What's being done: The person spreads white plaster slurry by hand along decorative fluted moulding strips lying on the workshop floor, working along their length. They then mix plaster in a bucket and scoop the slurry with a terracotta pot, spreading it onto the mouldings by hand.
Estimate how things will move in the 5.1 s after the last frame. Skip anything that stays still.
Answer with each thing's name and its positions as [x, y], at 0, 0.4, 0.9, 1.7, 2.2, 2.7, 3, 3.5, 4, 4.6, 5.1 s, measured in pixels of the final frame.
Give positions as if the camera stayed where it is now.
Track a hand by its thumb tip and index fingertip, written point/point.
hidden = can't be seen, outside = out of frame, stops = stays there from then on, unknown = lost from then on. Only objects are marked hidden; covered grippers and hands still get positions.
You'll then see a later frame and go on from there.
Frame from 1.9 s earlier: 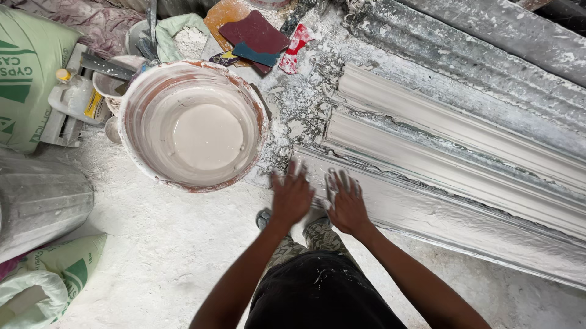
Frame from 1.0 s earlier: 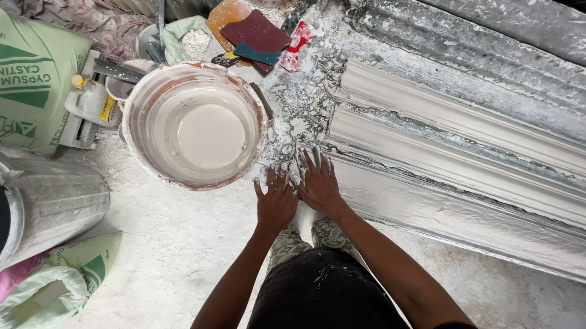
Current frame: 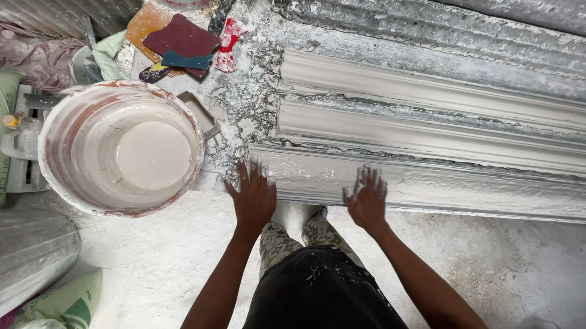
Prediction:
left hand: [271, 184]/[261, 175] [265, 178]/[255, 176] [308, 201]/[296, 198] [104, 183]/[88, 185] [93, 149]/[87, 151] [99, 148]/[87, 150] [103, 148]/[92, 152] [99, 147]/[89, 150] [91, 149]/[79, 151] stops
right hand: [348, 188]/[363, 186] [396, 198]/[408, 195] [357, 182]/[354, 164] [163, 138]/[148, 117] [192, 165]/[185, 146] [183, 158]/[186, 155] [199, 147]/[202, 148] [204, 144]/[208, 143] [206, 146]/[210, 145] [213, 146]/[217, 144] [188, 142]/[193, 143]

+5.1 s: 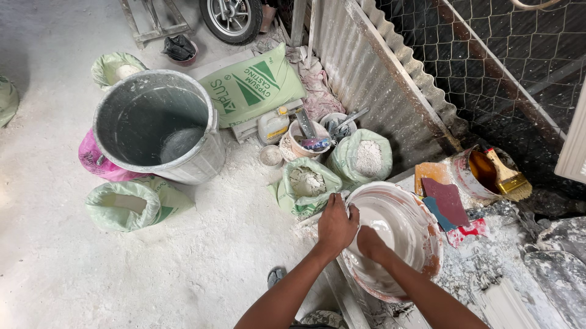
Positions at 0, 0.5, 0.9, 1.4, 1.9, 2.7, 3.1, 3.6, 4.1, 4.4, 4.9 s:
right hand: [358, 234]/[358, 237] [360, 243]/[361, 243] [363, 250]/[364, 251] [343, 234]/[349, 231] [357, 237]/[357, 230] [346, 232]/[345, 233] [353, 245]/[355, 245] [364, 250]/[364, 250] [347, 234]/[351, 235] [356, 244]/[356, 243] [363, 251]/[364, 250]

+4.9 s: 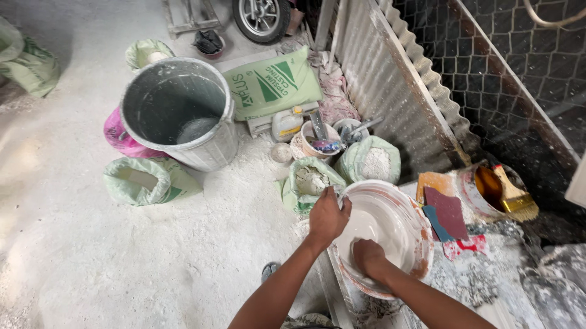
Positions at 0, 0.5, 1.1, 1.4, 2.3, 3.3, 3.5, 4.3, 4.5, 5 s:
right hand: [360, 254]/[362, 254] [349, 233]/[351, 234] [348, 234]/[352, 235] [358, 249]/[361, 245] [350, 235]/[354, 236] [364, 241]/[365, 241] [353, 228]/[360, 230] [349, 236]/[350, 240] [355, 248]/[359, 247] [363, 253]/[364, 253]

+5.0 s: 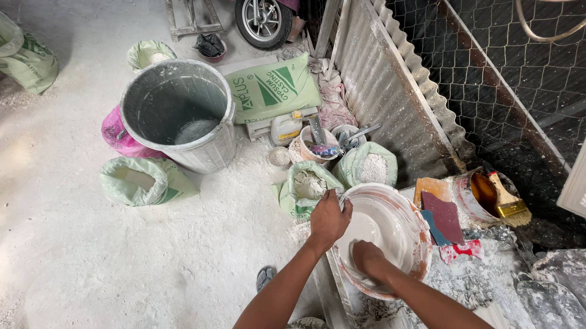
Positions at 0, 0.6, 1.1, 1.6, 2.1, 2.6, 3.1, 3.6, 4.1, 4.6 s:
right hand: [360, 256]/[361, 256] [354, 264]/[357, 260] [357, 253]/[354, 249] [372, 244]/[372, 232] [354, 242]/[352, 244] [356, 246]/[355, 247] [352, 237]/[353, 239] [359, 237]/[360, 239] [362, 244]/[366, 234] [359, 231]/[358, 233]

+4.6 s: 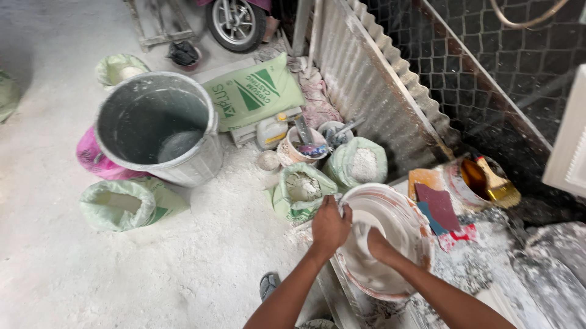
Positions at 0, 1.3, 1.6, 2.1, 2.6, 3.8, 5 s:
plaster-coated terracotta-coloured bucket: [382, 241] [377, 243] [371, 228] [363, 231] [379, 241] [395, 266] [388, 268]
left hand: [345, 205]/[331, 196] [344, 211]/[328, 196] [340, 199]/[326, 197] [331, 211]/[322, 204] [356, 227]/[351, 216] [380, 252]/[378, 244] [375, 261]/[372, 260]
right hand: [355, 228]/[354, 230] [425, 249]/[425, 246] [418, 245]/[423, 243] [406, 243]/[407, 247] [416, 257]/[415, 260] [420, 285]/[420, 289] [413, 284]/[415, 290]

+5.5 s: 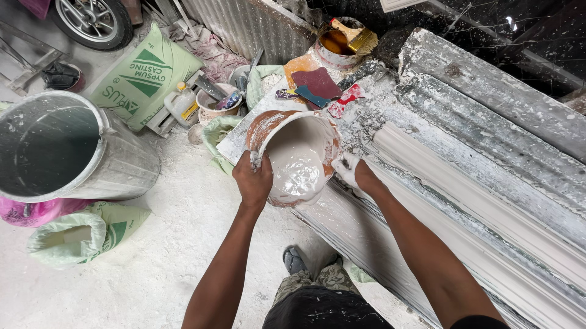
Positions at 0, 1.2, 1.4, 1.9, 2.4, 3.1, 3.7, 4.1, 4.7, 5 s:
plaster-coated terracotta-coloured bucket: [293, 157] [336, 181] [355, 197] [432, 248] [524, 306] outside outside outside outside outside
left hand: [264, 154]/[261, 154] [317, 190]/[313, 189] [343, 209]/[338, 210] [433, 274]/[431, 280] outside outside outside outside outside outside
right hand: [334, 164]/[339, 168] [369, 192]/[368, 192] [384, 203]/[381, 202] [451, 249]/[445, 247] [530, 302]/[521, 299] outside outside outside outside outside

